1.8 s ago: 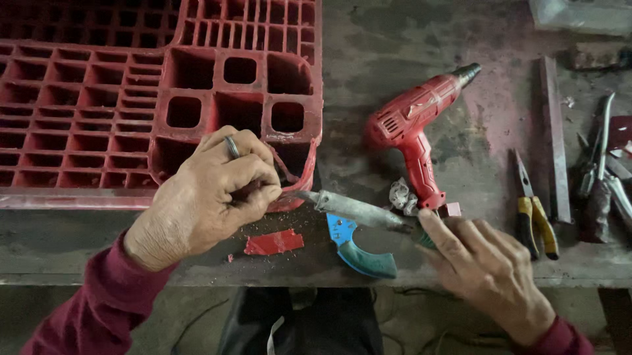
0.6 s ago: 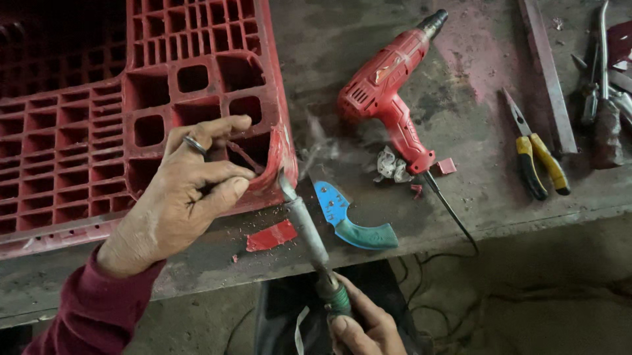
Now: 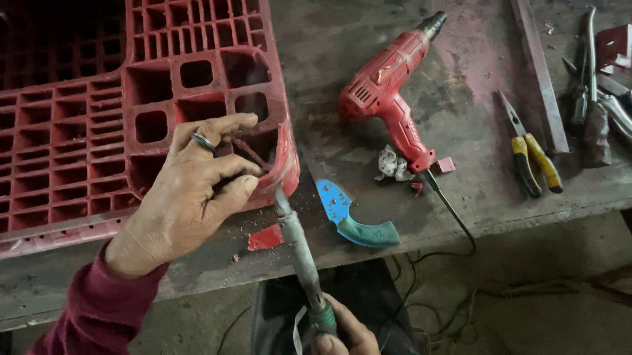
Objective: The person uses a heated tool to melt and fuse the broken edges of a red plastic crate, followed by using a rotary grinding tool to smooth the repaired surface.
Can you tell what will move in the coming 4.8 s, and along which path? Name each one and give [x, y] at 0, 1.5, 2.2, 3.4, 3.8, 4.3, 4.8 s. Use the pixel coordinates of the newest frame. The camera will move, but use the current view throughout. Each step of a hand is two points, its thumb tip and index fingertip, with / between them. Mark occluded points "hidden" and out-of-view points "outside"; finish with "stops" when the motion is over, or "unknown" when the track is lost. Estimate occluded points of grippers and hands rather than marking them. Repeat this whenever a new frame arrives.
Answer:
soldering iron with green handle: [309, 278] [320, 272] [343, 262] [341, 260] [317, 276] [304, 284] [317, 274]
left hand: [248, 187]/[252, 184] [255, 191]/[244, 177] [254, 196]/[262, 183] [256, 198]/[266, 184] [256, 197]/[266, 183] [254, 199]/[265, 187] [253, 193]/[251, 187]
right hand: [323, 333]/[321, 298] [331, 326]/[328, 286] [371, 320]/[361, 280] [366, 321]/[354, 277] [336, 336]/[331, 298] [319, 342]/[318, 308] [329, 332]/[325, 292]

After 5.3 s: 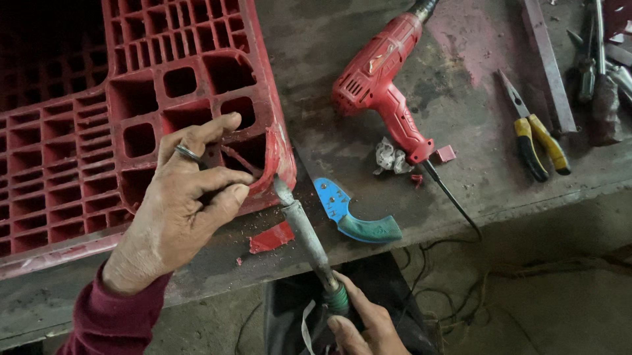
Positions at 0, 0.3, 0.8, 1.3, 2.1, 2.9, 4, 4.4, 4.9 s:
soldering iron with green handle: [320, 262] [319, 262] [319, 267] [310, 274] [310, 273] [299, 272] [302, 268] [300, 269] [310, 264]
left hand: [243, 198]/[250, 191] [244, 197]/[247, 191] [245, 197]/[240, 188] [242, 196]/[237, 187] [247, 197]/[239, 188] [250, 199]/[244, 193] [243, 203]/[238, 202] stops
right hand: [334, 318]/[335, 274] [335, 320]/[333, 275] [333, 327]/[333, 282] [322, 332]/[326, 286] [325, 333]/[319, 289] [309, 326]/[298, 284] [310, 321]/[310, 280] [308, 316]/[311, 276] [313, 310]/[321, 267]

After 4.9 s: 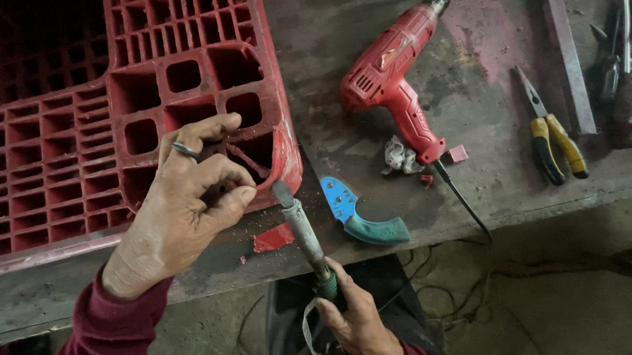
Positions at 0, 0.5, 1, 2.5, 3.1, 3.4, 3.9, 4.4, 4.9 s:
soldering iron with green handle: [316, 257] [325, 245] [327, 264] [325, 245] [321, 255] [325, 255] [322, 237] [314, 250] [330, 228]
left hand: [249, 198]/[245, 199] [244, 179]/[241, 173] [210, 180]/[223, 120] [222, 195]/[231, 139] [223, 199]/[227, 146] [225, 196]/[224, 149] [228, 189]/[223, 143] [237, 170]/[228, 124] [235, 165]/[228, 116]
right hand: [318, 303]/[327, 261] [336, 304]/[331, 267] [345, 325]/[340, 290] [364, 279]/[332, 276] [355, 310]/[342, 278] [355, 304]/[333, 284] [351, 274]/[328, 268] [339, 309]/[325, 274] [360, 269]/[339, 252]

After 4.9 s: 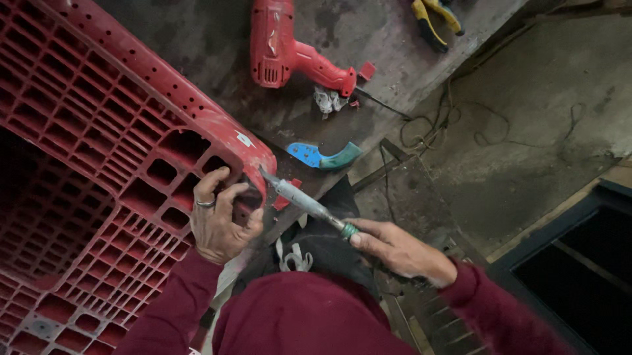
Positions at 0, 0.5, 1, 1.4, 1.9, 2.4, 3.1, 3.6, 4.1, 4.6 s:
soldering iron with green handle: [329, 218] [330, 204] [331, 204] [336, 207] [336, 207] [333, 200] [319, 226] [325, 215] [333, 212] [332, 201]
left hand: [261, 209]/[242, 185] [263, 206]/[244, 177] [264, 206]/[247, 178] [262, 206]/[245, 177] [260, 205]/[245, 176] [258, 204]/[245, 174] [257, 200]/[242, 169] [255, 207]/[243, 176] [259, 208]/[246, 179] [260, 208]/[245, 180]
right hand: [353, 238]/[337, 224] [360, 217]/[342, 218] [360, 222]/[345, 209] [364, 227]/[349, 215] [361, 224]/[347, 212] [357, 220]/[342, 205] [343, 248]/[329, 235] [352, 230]/[334, 226] [361, 227]/[341, 220] [357, 216]/[340, 202]

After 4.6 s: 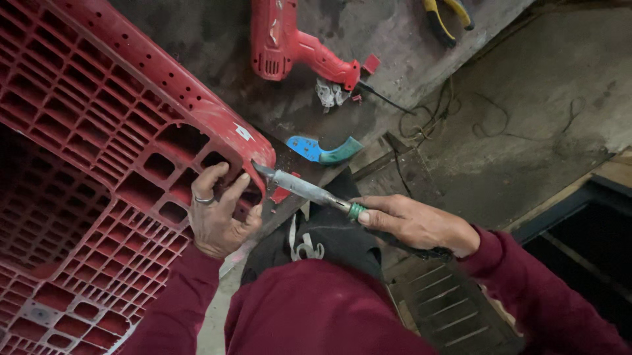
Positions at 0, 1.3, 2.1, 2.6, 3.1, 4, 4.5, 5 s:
soldering iron with green handle: [334, 200] [342, 194] [341, 212] [307, 232] [289, 242] [284, 238] [291, 242] [293, 240]
left hand: [260, 204]/[245, 176] [267, 209]/[255, 181] [264, 202]/[254, 175] [256, 183]/[246, 150] [248, 177]/[245, 158] [255, 167]/[254, 164] [268, 168]/[260, 162] [272, 165]/[264, 160]
right hand: [359, 218]/[342, 202] [371, 202]/[357, 205] [372, 231]/[357, 215] [322, 254]/[307, 238] [300, 271]/[286, 247] [296, 262]/[277, 240] [304, 268]/[287, 245] [298, 270]/[298, 239]

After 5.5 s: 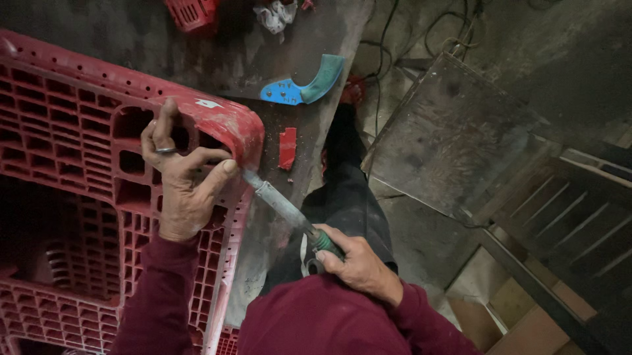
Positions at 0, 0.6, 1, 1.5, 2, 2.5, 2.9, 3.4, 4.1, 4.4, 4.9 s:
soldering iron with green handle: [309, 229] [308, 227] [303, 225] [302, 226] [305, 224] [302, 221] [311, 209] [314, 212] [307, 147] [313, 132] [347, 90]
left hand: [238, 168]/[230, 166] [241, 167]/[234, 166] [241, 168]/[235, 169] [239, 166]/[232, 165] [240, 167]/[230, 167] [244, 165]/[233, 166] [239, 170]/[230, 171] [236, 174]/[227, 174] [246, 164]/[222, 156] [258, 164]/[235, 159] [275, 200]/[269, 196]
right hand: [320, 255]/[309, 229] [322, 250]/[309, 229] [319, 251]/[305, 231] [318, 250]/[305, 229] [319, 248]/[307, 226] [319, 244]/[304, 225] [330, 234]/[317, 210] [334, 230]/[315, 215] [333, 183]/[319, 160] [322, 176]/[317, 157] [370, 134]/[356, 104]

